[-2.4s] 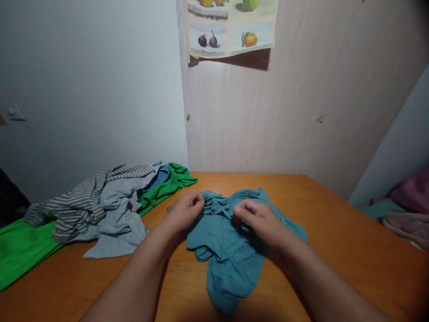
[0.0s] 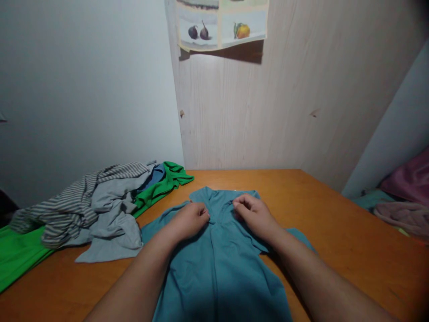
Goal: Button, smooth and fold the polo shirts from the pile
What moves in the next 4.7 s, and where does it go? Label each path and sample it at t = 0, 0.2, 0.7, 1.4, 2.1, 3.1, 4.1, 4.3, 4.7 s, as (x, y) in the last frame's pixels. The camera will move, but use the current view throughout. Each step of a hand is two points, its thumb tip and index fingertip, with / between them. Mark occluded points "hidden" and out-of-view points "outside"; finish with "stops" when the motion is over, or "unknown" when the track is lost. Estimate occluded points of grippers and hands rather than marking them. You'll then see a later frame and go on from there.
left hand: (210, 215)/(207, 222) (205, 216)/(205, 219) (200, 203)/(203, 203) (226, 217)/(231, 218) unknown
right hand: (234, 204)/(233, 208) (229, 220)/(228, 224) (218, 235)/(220, 228) (224, 233)/(226, 239) (235, 206)/(236, 209) (232, 215)/(226, 215) (231, 211)/(227, 209) (231, 210)/(232, 214) (224, 212)/(226, 212)

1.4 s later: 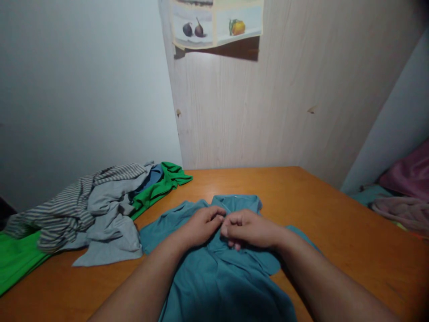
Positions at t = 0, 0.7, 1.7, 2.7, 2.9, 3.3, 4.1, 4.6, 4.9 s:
teal polo shirt: (221, 268) (220, 265) (225, 266) (224, 260) stops
right hand: (223, 233)/(225, 239) (234, 205)/(234, 208) (231, 214)/(225, 215) (229, 210)/(225, 209) (229, 210)/(230, 213) (222, 212)/(225, 212) (227, 214)/(225, 214) (225, 211)/(225, 210) (224, 210)/(225, 210)

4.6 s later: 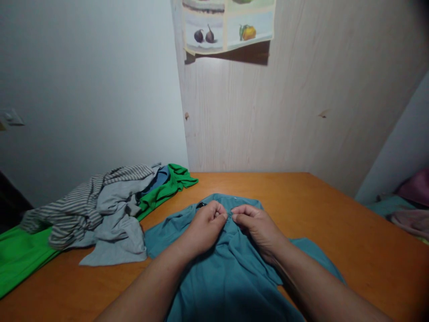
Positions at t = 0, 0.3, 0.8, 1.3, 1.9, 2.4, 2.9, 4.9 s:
teal polo shirt: (229, 268) (230, 268) (230, 272) (230, 269) (227, 269) (221, 265) (227, 275) (231, 271)
left hand: (227, 216)/(226, 219) (227, 216)/(226, 218) (229, 219)/(228, 219) (227, 217)/(224, 213) (228, 222)/(224, 208) (227, 223)/(220, 206) (228, 222)/(221, 205) (221, 211)/(214, 206)
right hand: (232, 217)/(232, 215) (232, 216)/(232, 215) (232, 219)/(233, 220) (230, 222)/(230, 223) (231, 225)/(231, 227) (231, 225)/(232, 226) (228, 219)/(232, 224) (250, 206)/(254, 197)

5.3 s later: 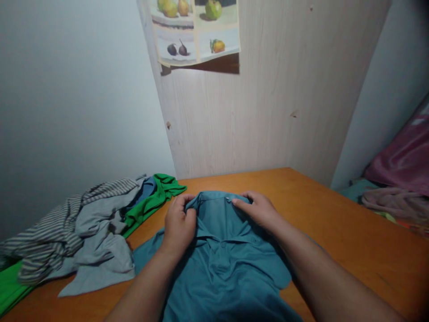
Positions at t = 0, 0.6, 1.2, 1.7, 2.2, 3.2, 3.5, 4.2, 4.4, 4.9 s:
teal polo shirt: (223, 267) (224, 266) (226, 271) (227, 275) (229, 276) (223, 271) (224, 274) (226, 276) stops
left hand: (191, 210)/(195, 200) (202, 206)/(200, 206) (212, 210)/(208, 200) (217, 223)/(215, 230) (230, 250)/(234, 242) (202, 228)/(203, 234) (208, 223)/(209, 219) (216, 230)/(219, 220) (218, 234)/(218, 223) (220, 239)/(220, 223)
right hand: (233, 200)/(238, 199) (243, 196)/(245, 201) (244, 208)/(244, 195) (248, 193)/(250, 189) (250, 205)/(246, 195) (230, 218)/(230, 219) (232, 230)/(228, 228) (229, 230)/(226, 232) (232, 225)/(226, 218) (236, 213)/(236, 214)

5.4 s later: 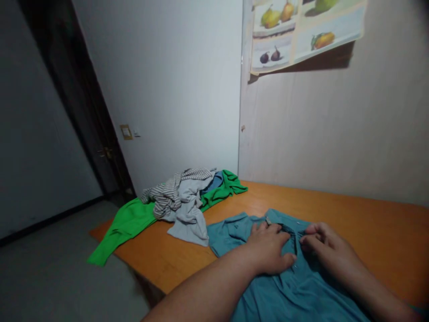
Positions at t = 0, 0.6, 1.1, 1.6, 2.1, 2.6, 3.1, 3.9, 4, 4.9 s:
teal polo shirt: (288, 286) (288, 304) (285, 288) (288, 289) (288, 289) (289, 290) (289, 287) (289, 284) stops
left hand: (301, 261)/(294, 240) (280, 266)/(276, 240) (282, 235)/(276, 234) (277, 242)/(281, 249) (276, 247)/(282, 249) (286, 242)/(287, 244) (288, 245)/(287, 242) (286, 241)/(282, 229) (286, 240)/(281, 228) (286, 236)/(276, 224)

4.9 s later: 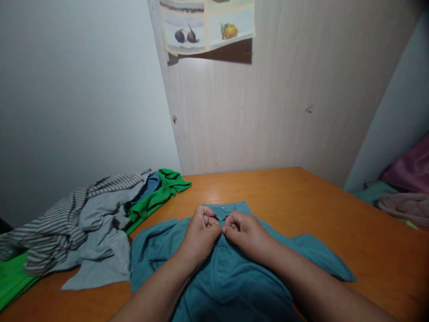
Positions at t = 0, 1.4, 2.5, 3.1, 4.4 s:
left hand: (222, 227)/(213, 218) (221, 224)/(211, 215) (223, 230)/(220, 216) (226, 235)/(225, 224) (218, 216)/(214, 217)
right hand: (226, 231)/(227, 233) (226, 228)/(226, 230) (227, 226)/(229, 230) (228, 225)/(223, 219) (243, 223)/(234, 215)

